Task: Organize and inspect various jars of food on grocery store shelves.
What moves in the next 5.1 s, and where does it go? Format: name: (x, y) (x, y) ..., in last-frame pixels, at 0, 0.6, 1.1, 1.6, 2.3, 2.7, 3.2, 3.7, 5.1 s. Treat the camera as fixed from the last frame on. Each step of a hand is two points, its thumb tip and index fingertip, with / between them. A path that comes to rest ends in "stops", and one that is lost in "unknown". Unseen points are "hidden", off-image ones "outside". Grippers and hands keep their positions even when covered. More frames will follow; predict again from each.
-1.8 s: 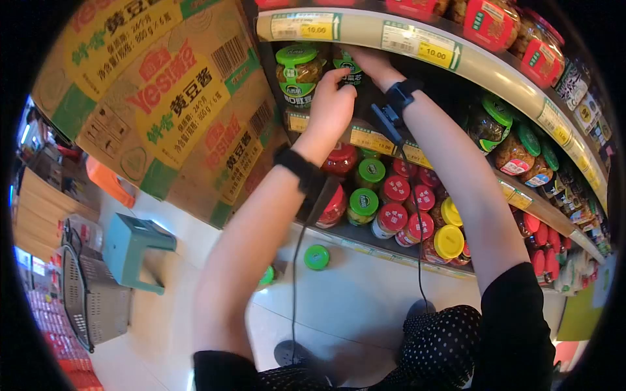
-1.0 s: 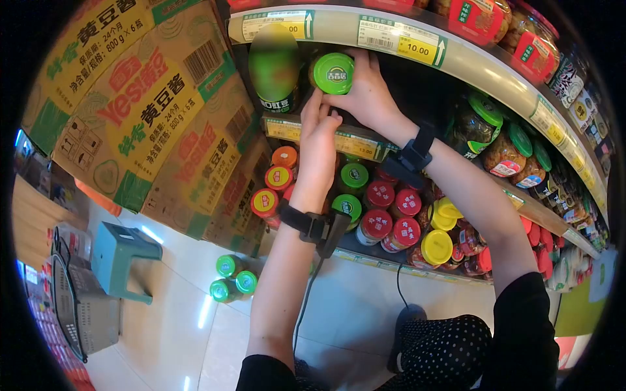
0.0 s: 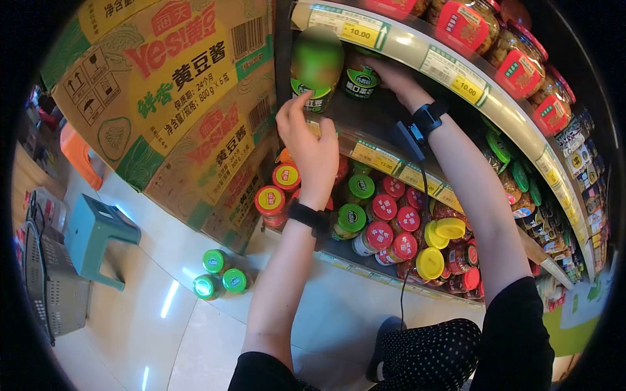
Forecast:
green-lidded jar of pickled vegetables: (361, 78) hidden hidden hidden hidden (341, 85) (341, 85) (341, 85) hidden
green-lidded jar of pickled vegetables: (206, 286) (206, 286) (206, 286) (206, 286) (206, 286) (206, 286) (205, 287) (188, 284) (327, 125)
green-lidded jar of pickled vegetables: (215, 262) (215, 262) (215, 262) (215, 262) (215, 262) (215, 262) (213, 263) (209, 263) (355, 93)
left hand: (321, 121)/(307, 93) (329, 98)/(286, 73) (324, 106)/(278, 79) (326, 105)/(282, 76) (252, 210)/(255, 197) (195, 312)/(180, 301) (213, 297)/(197, 275) (196, 295)/(183, 272) (342, 138)/(299, 98)
right hand: (357, 57)/(361, 43) (318, 57)/(329, 43) (304, 90)/(323, 48) (305, 92)/(327, 50) (311, 65)/(329, 47) (223, 269)/(208, 247) (217, 273)/(199, 253) (217, 274)/(195, 255) (355, 80)/(342, 61)

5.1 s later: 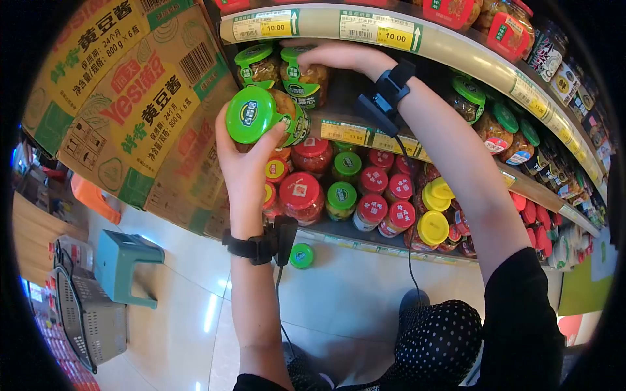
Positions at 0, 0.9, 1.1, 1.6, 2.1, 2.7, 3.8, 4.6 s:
green-lidded jar of pickled cowpeas: (258, 68) (258, 68) (258, 68) (264, 81) stops
green-lidded jar of pickled vegetables: (266, 117) (320, 105) (357, 84) (358, 78) (363, 69) (359, 63) (359, 63) hidden
green-lidded jar of pickled vegetables: (247, 276) (247, 276) (247, 276) (247, 276) (247, 276) (247, 276) (336, 141) (361, 81)
left hand: (281, 125)/(241, 102) (338, 132)/(305, 77) (307, 97)/(258, 63) (277, 101)/(244, 88) (282, 108)/(243, 91) (233, 205)/(245, 200) (301, 145)/(296, 119) (340, 152)/(333, 132)
right hand: (297, 67)/(285, 53) (323, 142)/(341, 82) (337, 115)/(374, 70) (342, 93)/(372, 72) (347, 84)/(376, 65) (325, 127)/(331, 95) (364, 177)/(351, 127) (354, 67)/(364, 39)

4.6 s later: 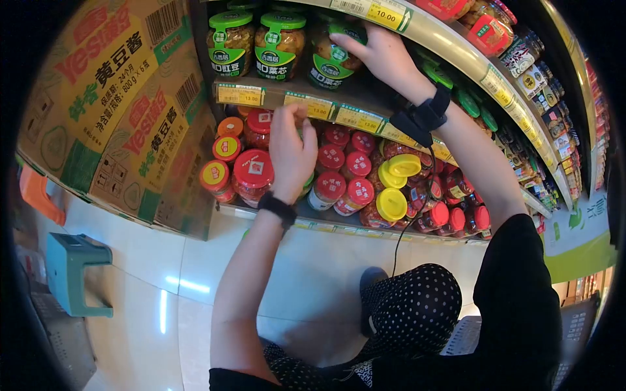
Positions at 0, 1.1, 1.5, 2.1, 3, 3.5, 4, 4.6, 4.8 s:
green-lidded jar of dark pickled greens: (246, 237) (280, 259) (368, 154) (381, 69) (381, 76) stops
left hand: (306, 124)/(300, 104) (273, 270)/(281, 244) (351, 179)/(381, 130) (354, 133)/(355, 90) (358, 130)/(364, 90) (315, 84)/(303, 49) (246, 57)/(207, 39) (253, 61)/(212, 38) (252, 60)/(211, 39)
right hand: (334, 39)/(346, 15) (404, 138)/(419, 102) (361, 180)/(381, 116) (361, 83)/(400, 59) (429, 83)/(432, 62) (417, 73)/(430, 50) (365, 53)/(370, 22) (312, 38)/(328, 16) (278, 32)/outside

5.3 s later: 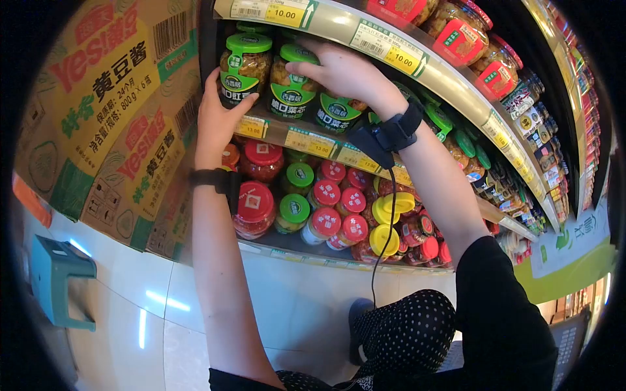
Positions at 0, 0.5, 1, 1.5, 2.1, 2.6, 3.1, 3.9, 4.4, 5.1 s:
round green-lidded jar with red and white label: (455, 157) (455, 157) (455, 157) (461, 157) (464, 167) (468, 168) (459, 200) (471, 192) (489, 200) (482, 196)
left hand: (252, 95)/(217, 69) (257, 99)/(221, 79) (400, 139)/(396, 107) (403, 163)/(408, 125) (446, 197)/(458, 167) (457, 196)/(446, 160) (442, 177)/(468, 209) (496, 221)/(460, 177) (480, 229)/(506, 187) (487, 231)/(494, 178)
right hand: (287, 66)/(295, 37) (365, 77)/(377, 54) (447, 119)/(450, 110) (460, 141)/(482, 137) (453, 174)/(480, 155) (489, 173)/(488, 158) (492, 178)/(471, 183) (510, 175)/(479, 163) (539, 200)/(512, 167) (534, 202)/(508, 165)

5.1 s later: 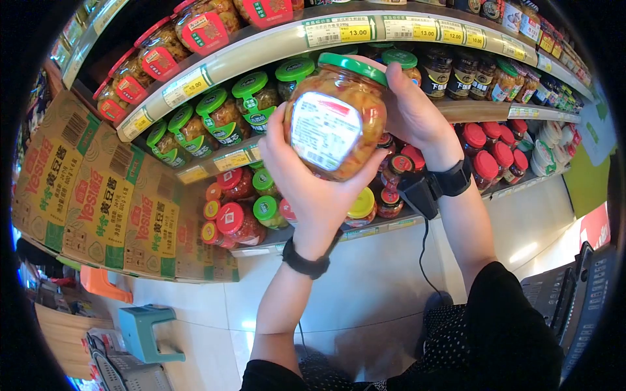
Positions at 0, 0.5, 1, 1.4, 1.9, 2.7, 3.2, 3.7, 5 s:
round green-lidded jar with red and white label: (336, 117) (349, 82) stops
round green-lidded jar with blue label: (403, 67) (403, 67) (403, 67) (390, 80) stops
left hand: (378, 150)/(286, 102) (325, 107)/(340, 100) (338, 125)/(341, 114) (341, 129)/(333, 106) (351, 125)/(337, 98) (359, 134)/(345, 103) unknown
right hand: (392, 67)/(328, 61) (339, 102)/(361, 59) (336, 83)/(352, 58) (376, 55)/(389, 41) (386, 71)/(395, 51) (362, 45)/(357, 33) (364, 48)/(362, 30) (364, 48)/(360, 34) (382, 83)/(412, 63)

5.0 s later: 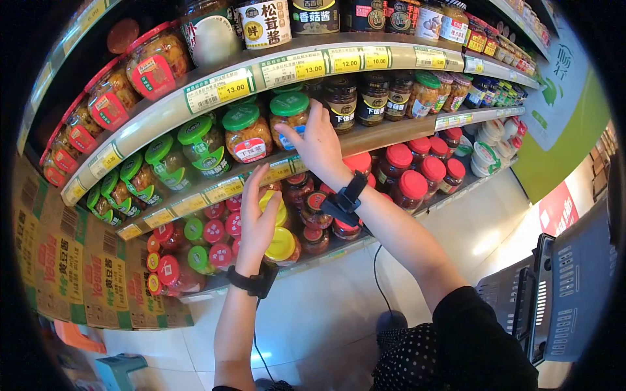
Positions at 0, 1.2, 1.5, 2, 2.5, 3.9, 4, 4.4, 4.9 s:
black-lidded dark sauce jar: (340, 103) (372, 107) (354, 128) (354, 135) (354, 133) (337, 126) stops
left hand: (275, 195)/(264, 165) (335, 153)/(318, 126) (330, 155)/(330, 140) (343, 172)/(327, 149) (315, 149)/(340, 148) (352, 137)/(325, 107) stops
right hand: (278, 129)/(311, 100) (350, 133)/(383, 93) (363, 154)/(350, 112) (378, 154)/(342, 116) (358, 151)/(349, 107) (326, 74)/(319, 62) (323, 84)/(321, 65) (319, 91)/(319, 64) (327, 103)/(329, 66)

